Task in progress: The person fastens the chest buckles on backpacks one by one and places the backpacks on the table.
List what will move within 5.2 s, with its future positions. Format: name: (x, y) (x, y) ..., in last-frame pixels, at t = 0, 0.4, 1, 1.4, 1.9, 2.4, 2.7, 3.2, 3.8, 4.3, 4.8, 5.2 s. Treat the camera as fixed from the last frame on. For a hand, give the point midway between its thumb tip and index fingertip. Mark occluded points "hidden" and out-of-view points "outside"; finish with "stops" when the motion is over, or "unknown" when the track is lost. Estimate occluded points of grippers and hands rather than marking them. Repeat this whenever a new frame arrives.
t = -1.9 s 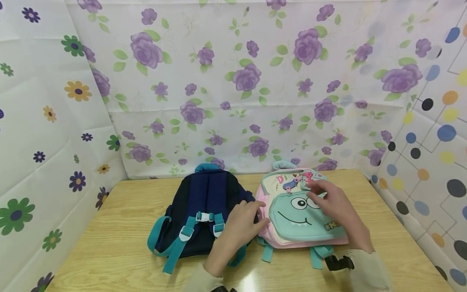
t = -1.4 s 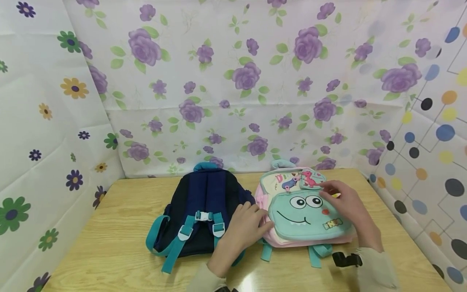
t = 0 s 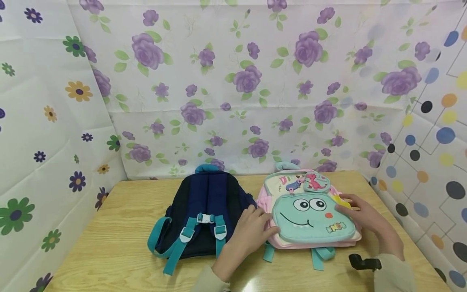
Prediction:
pink and mint cartoon backpack: (306, 209) (308, 208) (310, 206) (312, 203) (314, 198) (319, 194) (322, 190) (328, 186) (330, 183) (329, 182) (324, 183) (322, 184)
left hand: (272, 221) (274, 221) (276, 221) (277, 221) (280, 220) (285, 218) (290, 217) (300, 218) (311, 218) (315, 216) (298, 203) (297, 190)
right hand: (333, 199) (333, 196) (338, 189) (343, 183) (346, 178) (351, 171) (354, 168) (357, 164) (348, 163) (339, 164) (335, 164) (331, 165)

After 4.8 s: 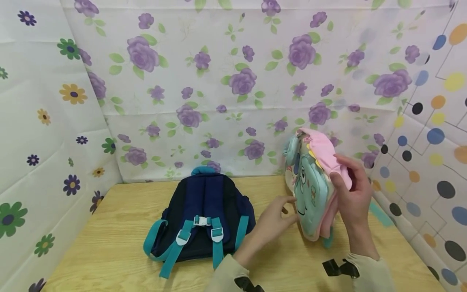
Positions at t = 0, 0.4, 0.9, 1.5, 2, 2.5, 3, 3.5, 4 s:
pink and mint cartoon backpack: (319, 184) (316, 185) (311, 186) (300, 187) (297, 188) (292, 191) (288, 194) (289, 200) (295, 205)
left hand: (294, 204) (292, 191) (292, 184) (292, 184) (287, 183) (280, 187) (268, 191) (259, 200) (257, 209)
right hand: (329, 165) (326, 166) (314, 170) (304, 172) (296, 175) (287, 179) (277, 184) (306, 175) (319, 184)

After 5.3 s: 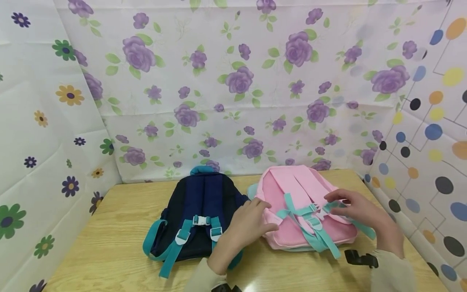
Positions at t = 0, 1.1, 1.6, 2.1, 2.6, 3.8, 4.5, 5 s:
left hand: (270, 215) (302, 205) (303, 206) (307, 208) (305, 208) (297, 202) (293, 200) (291, 201)
right hand: (322, 202) (318, 213) (316, 212) (316, 212) (317, 211) (316, 201) (310, 198) (307, 200)

